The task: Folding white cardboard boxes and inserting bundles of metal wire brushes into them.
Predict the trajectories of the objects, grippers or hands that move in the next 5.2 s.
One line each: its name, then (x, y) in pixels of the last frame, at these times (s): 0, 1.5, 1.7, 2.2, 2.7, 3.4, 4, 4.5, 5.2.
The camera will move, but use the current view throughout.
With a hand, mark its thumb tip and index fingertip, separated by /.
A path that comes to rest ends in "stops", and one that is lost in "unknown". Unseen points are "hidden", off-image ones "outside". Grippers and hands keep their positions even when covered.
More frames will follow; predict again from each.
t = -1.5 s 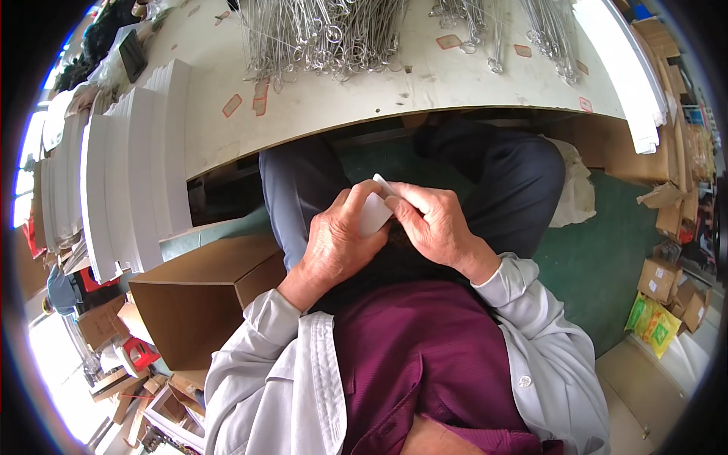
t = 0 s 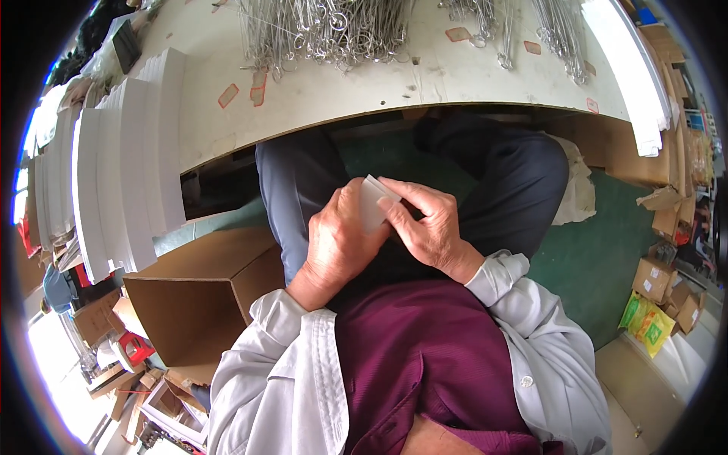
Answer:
long white cardboard box: (374, 201) (86, 149) (86, 177) hidden hidden hidden hidden hidden hidden
long white cardboard box: hidden hidden hidden hidden (621, 71) (606, 62) (605, 60) (607, 60) (621, 51)
left hand: (385, 217)/(362, 178) (101, 153)/(94, 150) (96, 180)/(87, 177) (211, 111)/(195, 90) (230, 81)/(226, 75) (241, 79)/(235, 77) stops
right hand: (382, 198)/(382, 183) (414, 81)/(413, 77) (390, 92)/(389, 90) (431, 85)/(431, 90) (617, 117)/(630, 107) (620, 125)/(636, 115) (619, 126)/(636, 117) (619, 128)/(636, 119) (627, 121)/(645, 113)

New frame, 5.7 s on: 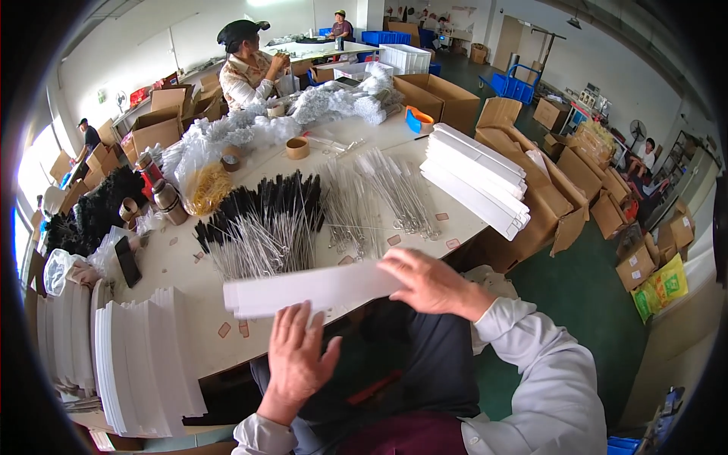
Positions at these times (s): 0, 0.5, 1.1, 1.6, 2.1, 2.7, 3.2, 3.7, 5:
long white cardboard box: (313, 290) (301, 341) (291, 348) (290, 354) (289, 347) (296, 352) (309, 339) (303, 317) (304, 324)
left hand: (329, 340)/(318, 314) (338, 341)/(327, 304) (329, 342)/(316, 312) (327, 350)/(315, 319) (324, 347)/(318, 314) (331, 349)/(322, 318) (321, 351)/(308, 321) (303, 337)/(284, 307) (296, 346)/(281, 317)
right hand: (395, 297)/(383, 264) (359, 332)/(342, 307) (347, 332)/(349, 299) (344, 331)/(350, 315) (351, 316)/(347, 324) (344, 344)/(329, 312) (346, 342)/(327, 311) (337, 315)/(321, 288) (351, 321)/(341, 288)

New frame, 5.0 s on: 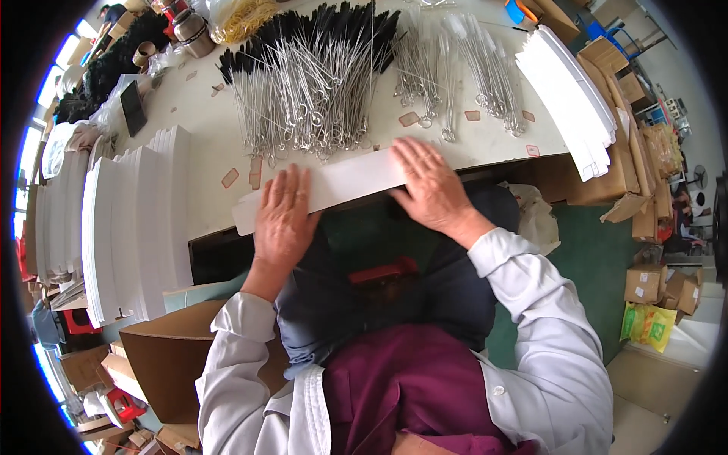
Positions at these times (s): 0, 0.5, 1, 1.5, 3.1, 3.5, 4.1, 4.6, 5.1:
long white cardboard box: (332, 184) (343, 213) (340, 239) (348, 243) (351, 264) (355, 264) (351, 266) (344, 266) (313, 270)
left hand: (315, 209)/(305, 169) (289, 243)/(280, 204) (352, 250)/(329, 214) (356, 262)/(334, 221) (374, 266)/(347, 228) (371, 269)/(351, 250) (368, 272)/(348, 248) (363, 272)/(346, 246) (333, 283)/(310, 248)
right hand: (390, 193)/(391, 150) (417, 186)/(406, 166) (385, 224)/(391, 199) (377, 231)/(379, 213) (362, 248)/(358, 242) (365, 246)/(369, 248) (365, 250)/(366, 251) (354, 268)/(353, 243) (363, 223)/(362, 206)

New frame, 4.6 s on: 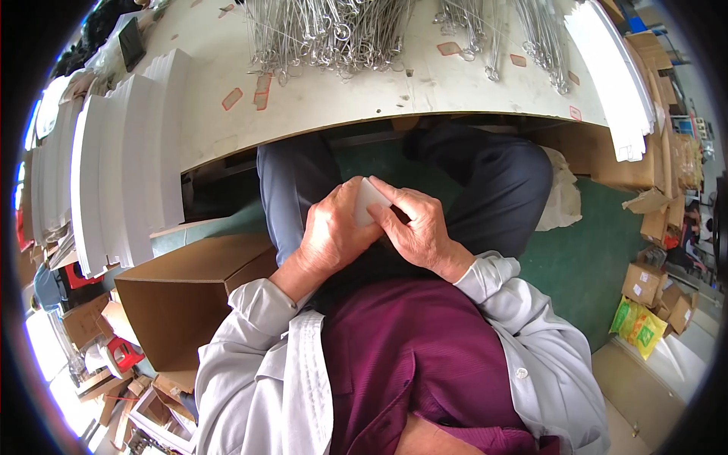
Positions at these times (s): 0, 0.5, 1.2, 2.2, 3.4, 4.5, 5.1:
long white cardboard box: (366, 205) (325, 207) (188, 93) stops
left hand: (380, 214)/(364, 182) (346, 223)/(323, 181) (265, 55)/(246, 69) (324, 6)/(305, 15) (325, 29)/(316, 42) (334, 12)/(336, 33) (338, 14)/(338, 32)
right hand: (373, 208)/(375, 179) (390, 157)/(389, 138) (420, 95)/(418, 88) (415, 98)/(416, 91) outside (344, 26)/(351, 27) outside

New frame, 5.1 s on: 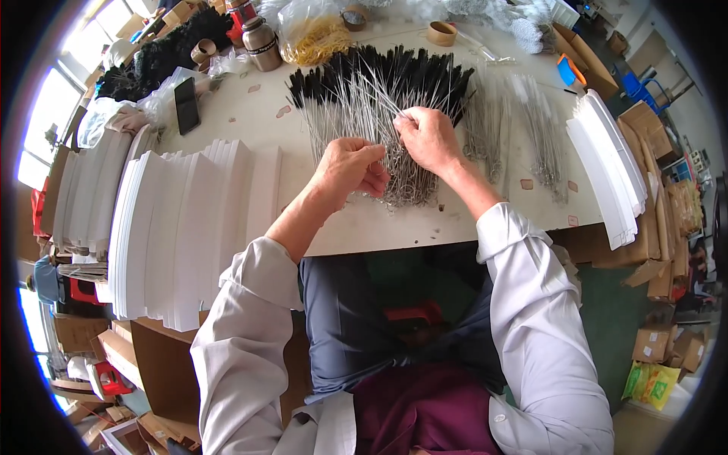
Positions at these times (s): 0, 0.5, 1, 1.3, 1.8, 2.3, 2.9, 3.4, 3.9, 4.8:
bundle of black-bristled wire brushes: (383, 97) (405, 122) (464, 180) (492, 156) (460, 202) (510, 223) (551, 214) (566, 192) (503, 141) (519, 133)
left hand: (382, 145)/(381, 160) (382, 146)/(386, 160) (382, 145)/(383, 157) (377, 155)/(367, 159) (452, 226)/(459, 237) (454, 268)/(457, 265) (485, 291)/(483, 299) (478, 213)/(479, 210) (482, 209)/(485, 206) (501, 197)/(498, 192)
right hand: (396, 119)/(403, 125) (435, 156)/(435, 165) (525, 242)/(517, 232) (528, 245)/(512, 227) (435, 281)/(421, 275) (487, 248)/(471, 250) (535, 233)/(516, 230) (549, 220)/(533, 222) (515, 169)/(519, 169) (532, 158)/(538, 160)

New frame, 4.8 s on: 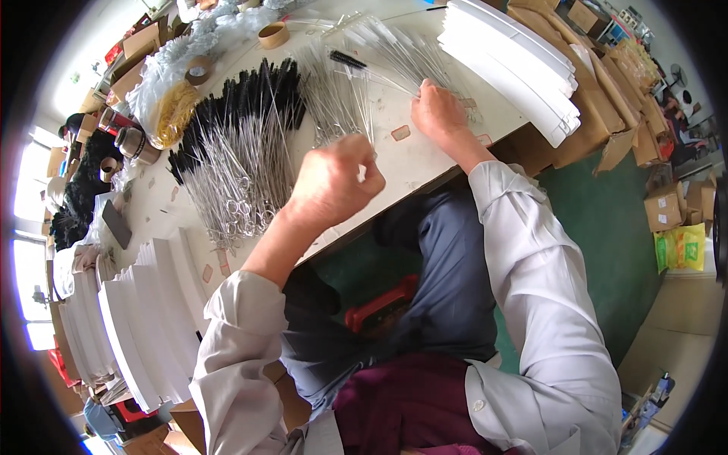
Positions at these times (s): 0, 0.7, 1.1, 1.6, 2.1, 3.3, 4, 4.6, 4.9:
long white cardboard box: (192, 293) (192, 293) (192, 293) (192, 293) (192, 293) (189, 304) (178, 305) (222, 300) (215, 302)
bundle of black-bristled wire brushes: (389, 81) (393, 64) (233, 146) (307, 238) (312, 256) (303, 303) (310, 327) (308, 317) (302, 303)
ring of white-bristled wire brushes: (364, 114) (300, 199) (304, 236) (303, 262) (304, 273) (303, 316) (309, 339) (304, 328) (313, 313)
left hand: (370, 166)/(363, 163) (184, 74)/(204, 83) (250, 167)/(248, 175) (218, 210)/(217, 217) (223, 234)/(221, 239) (187, 303)/(203, 292) (178, 306)/(191, 281) (236, 300)/(253, 288) (221, 295)/(235, 282)
right hand: (416, 98)/(426, 96) (405, 91)/(402, 104) (308, 200)/(302, 231) (345, 263)/(332, 276) (353, 279)/(344, 289) (353, 319)/(355, 324) (358, 337)/(366, 341) (312, 326)/(326, 332) (334, 311)/(340, 307)

